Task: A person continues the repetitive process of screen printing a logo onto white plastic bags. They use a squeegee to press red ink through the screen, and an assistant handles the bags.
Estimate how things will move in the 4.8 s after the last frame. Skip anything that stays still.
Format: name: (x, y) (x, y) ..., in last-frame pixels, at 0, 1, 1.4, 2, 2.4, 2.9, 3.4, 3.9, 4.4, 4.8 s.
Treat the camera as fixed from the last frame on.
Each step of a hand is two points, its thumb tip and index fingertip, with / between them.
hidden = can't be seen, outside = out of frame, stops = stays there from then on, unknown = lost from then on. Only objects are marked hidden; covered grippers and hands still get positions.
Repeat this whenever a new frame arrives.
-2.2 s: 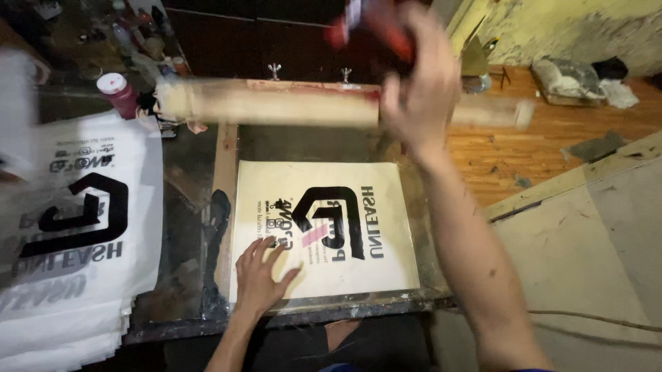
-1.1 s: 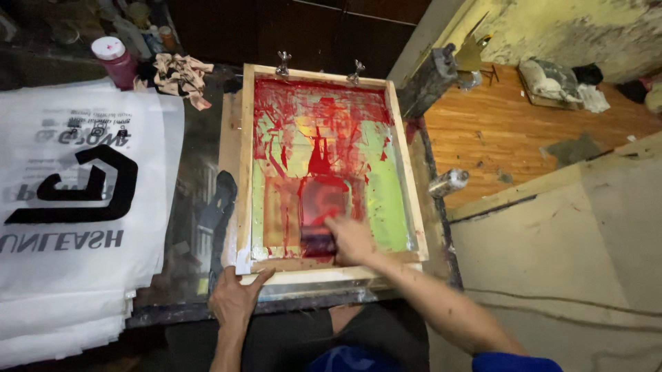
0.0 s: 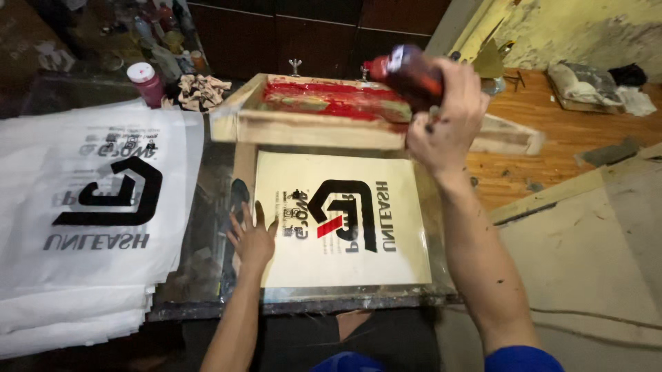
wooden screen printing frame: (346, 112) (378, 80) (377, 73) (374, 78) (381, 71) (371, 69) (356, 106) (332, 171) stops
red-inked squeegee: (405, 74) (417, 5) outside (415, 2) (415, 4) (411, 9) (407, 54) (318, 240) (334, 174) (333, 231)
white plastic bag with logo: (341, 219) (96, 312) (96, 312) hidden hidden hidden hidden hidden hidden hidden
white plastic bag with logo: (112, 194) (112, 194) (112, 194) (293, 235) (336, 217) (337, 219) (338, 220) hidden hidden hidden
left hand: (279, 225)/(261, 206) (353, 276)/(347, 260) (177, 292)/(135, 266) (312, 261)/(289, 235) (342, 251)/(324, 220) (342, 251)/(325, 220) (324, 233)/(306, 218) (282, 271)/(253, 277) stops
right hand: (423, 128)/(427, 76) (435, 38)/(440, 1) (435, 33)/outside (437, 49)/outside (439, 43)/outside (439, 43)/(445, 9) (428, 101)/(435, 52) (335, 250)/(326, 232) (347, 190)/(340, 171) (358, 243)/(343, 226)

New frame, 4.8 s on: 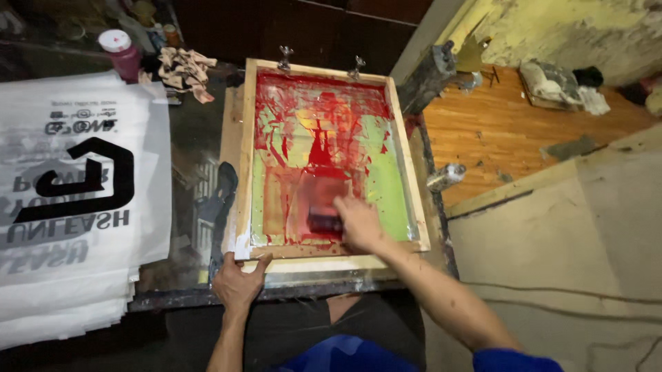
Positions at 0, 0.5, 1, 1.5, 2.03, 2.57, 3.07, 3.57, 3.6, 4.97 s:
wooden screen printing frame: (324, 157) (323, 159) (330, 157) (371, 89) (386, 62) (377, 50) (383, 46) (378, 46) (378, 43) (374, 85)
red-inked squeegee: (327, 219) (316, 196) (340, 228) (415, 29) outside outside (436, 5) (423, 6) (423, 5) (413, 26)
white plastic bag with logo: hidden hidden hidden (341, 209) (120, 224) outside hidden hidden hidden hidden
white plastic bag with logo: (81, 178) (81, 178) (81, 178) (81, 178) (81, 178) (81, 178) (255, 204) (332, 214) stops
left hand: (271, 262)/(243, 270) (273, 261)/(243, 271) (269, 252)/(241, 265) (268, 211)/(260, 196) (143, 202)/(136, 192) (225, 239)/(241, 243) (329, 232)/(319, 199) (339, 237)/(322, 208) (339, 237)/(322, 208) (298, 250)/(263, 217)
right hand: (352, 231)/(337, 214) (332, 211)/(327, 192) (357, 239)/(350, 216) (429, 83)/(436, 29) (438, 41)/outside (443, 18)/outside (450, 18)/(468, 30) (435, 19)/(441, 17) (435, 19)/(443, 18) (432, 76)/(442, 18)

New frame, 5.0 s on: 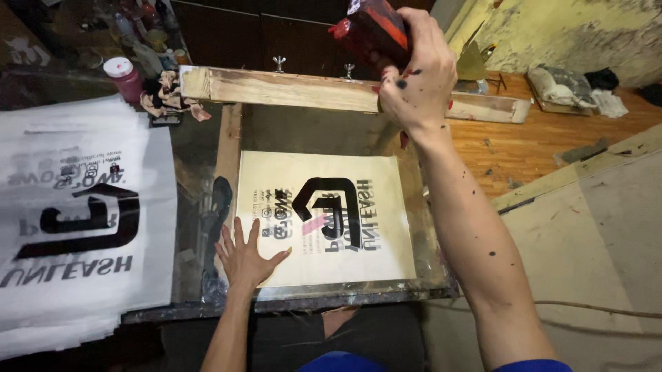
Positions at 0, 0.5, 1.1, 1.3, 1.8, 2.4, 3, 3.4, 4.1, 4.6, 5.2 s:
wooden screen printing frame: (341, 93) (330, 121) (318, 168) (316, 168) (319, 170) (330, 114) (356, 90) (351, 76) (362, 70) (354, 64) (331, 121)
red-inked squeegee: (372, 35) (355, 144) (313, 224) (314, 220) (312, 195) (378, 98) (386, 23) (384, 4) (396, 19) (391, 19) (366, 139)
white plastic bag with logo: (323, 219) (327, 225) hidden hidden hidden (333, 216) (269, 217) (24, 231) outside hidden hidden
white plastic bag with logo: hidden hidden hidden hidden (81, 215) (81, 215) (81, 215) (196, 224) (313, 233) (326, 214) (325, 225)
left hand: (290, 257)/(257, 226) (265, 247)/(247, 230) (268, 272)/(237, 282) (264, 273)/(236, 282) (266, 274)/(236, 286) (292, 219)/(268, 196) (198, 215)/(195, 229) (110, 240)/(87, 207) (318, 257)/(298, 230) (325, 244)/(298, 221) (284, 249)/(267, 233)
right hand: (397, 82)/(398, 26) (378, 170)/(370, 138) (330, 236)/(319, 222) (333, 230)/(318, 211) (329, 206)/(322, 194) (390, 142)/(393, 93) (409, 80)/(411, 25) (413, 61)/(413, 9) (417, 47)/(433, 21) (410, 43)/(424, 29) (396, 157)/(386, 129)

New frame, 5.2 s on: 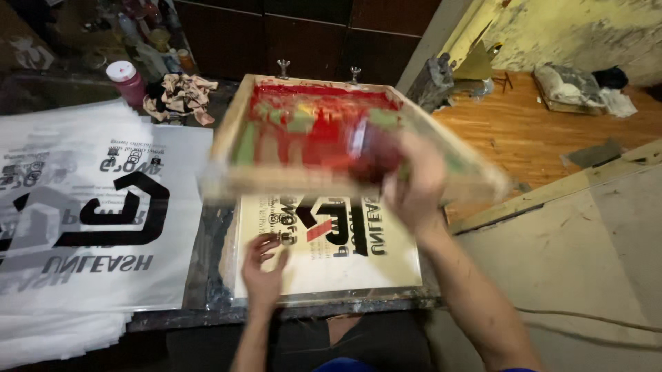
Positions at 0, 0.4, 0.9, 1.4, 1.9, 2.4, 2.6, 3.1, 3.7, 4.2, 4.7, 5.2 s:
wooden screen printing frame: (336, 132) (321, 176) (321, 173) (323, 173) (336, 127) (353, 89) (355, 83) (355, 75) (363, 63) stops
red-inked squeegee: (372, 151) (321, 173) (312, 247) (328, 233) (393, 117) (404, 25) (408, 19) (416, 6) (436, 29) (424, 29) (414, 18) (408, 12)
white plastic bag with logo: (329, 232) hidden hidden hidden (332, 224) (159, 238) (65, 233) (76, 231) (76, 231) hidden hidden hidden
white plastic bag with logo: (116, 212) (116, 212) (116, 212) (116, 212) (116, 212) (116, 212) (116, 212) (116, 212) (276, 208) (314, 211) (346, 216) (341, 219)
left hand: (288, 258)/(271, 241) (269, 279)/(241, 291) (269, 283)/(241, 292) (268, 277)/(239, 294) (267, 232)/(249, 218) (55, 206)/(17, 181) (84, 196)/(43, 180) (149, 291)/(121, 266) (329, 256)/(329, 230) (318, 277)/(313, 253) (346, 274)/(328, 248) (344, 276)/(327, 250)
right hand: (403, 169)/(394, 142) (337, 192)/(327, 167) (330, 263)/(318, 240) (345, 250)/(334, 232) (409, 144)/(407, 117) (420, 81)/(432, 27) (429, 71)/(435, 15) (437, 56)/(436, 1) (440, 48)/(465, 51) (429, 43)/(450, 45) (430, 52)/(444, 27) (430, 50)/(449, 39)

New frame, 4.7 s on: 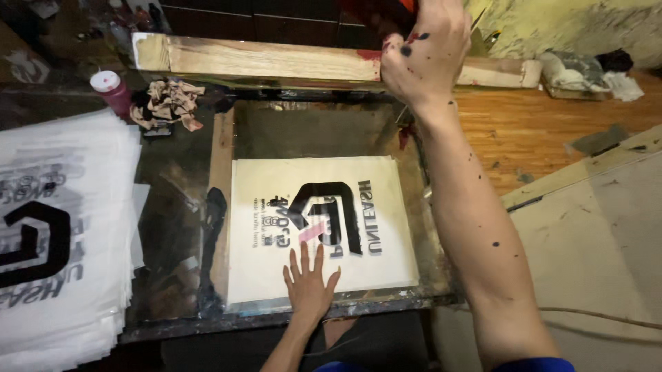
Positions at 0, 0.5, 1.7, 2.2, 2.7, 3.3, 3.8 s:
wooden screen printing frame: (333, 66) (334, 64) (309, 179) (308, 177) (309, 177) (316, 133) (331, 98)
red-inked squeegee: (385, 14) (377, 8) (300, 177) (308, 240) (302, 214) (367, 117) (400, 45)
left hand: (339, 277)/(321, 251) (337, 279)/(320, 253) (262, 285)/(233, 294) (260, 288)/(231, 300) (260, 285)/(229, 301) (243, 240)/(238, 243) (244, 242)/(225, 243)
right hand: (404, 49)/(416, 22) (404, 47)/(422, 35) (315, 192)/(307, 172) (329, 249)/(313, 232) (324, 226)/(315, 218) (381, 160)/(382, 117) (392, 90)/(408, 66)

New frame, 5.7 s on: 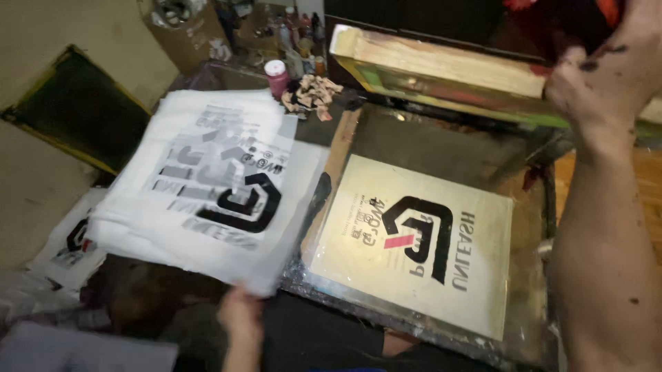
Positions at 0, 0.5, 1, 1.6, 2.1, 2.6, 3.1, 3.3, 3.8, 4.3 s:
wooden screen printing frame: hidden (505, 93) (492, 81) (494, 82) (472, 130) (415, 192) (415, 189) (419, 192) (420, 187) (464, 131)
red-inked squeegee: hidden (553, 64) (557, 46) (555, 46) (531, 79) (415, 188) (394, 253) (405, 218) (420, 265) (523, 89)
white plastic bag with logo: (240, 207) (388, 238) (416, 232) (420, 234) (423, 237) hidden hidden hidden hidden (419, 237)
left hand: (246, 290)/(251, 287) (353, 292)/(348, 259) (387, 293)/(381, 257) (391, 294)/(384, 258) (376, 267)/(366, 243) (338, 270)/(315, 267) (335, 275)/(312, 269) (338, 276)/(313, 268) (334, 256)/(314, 260) (353, 225)/(335, 205)

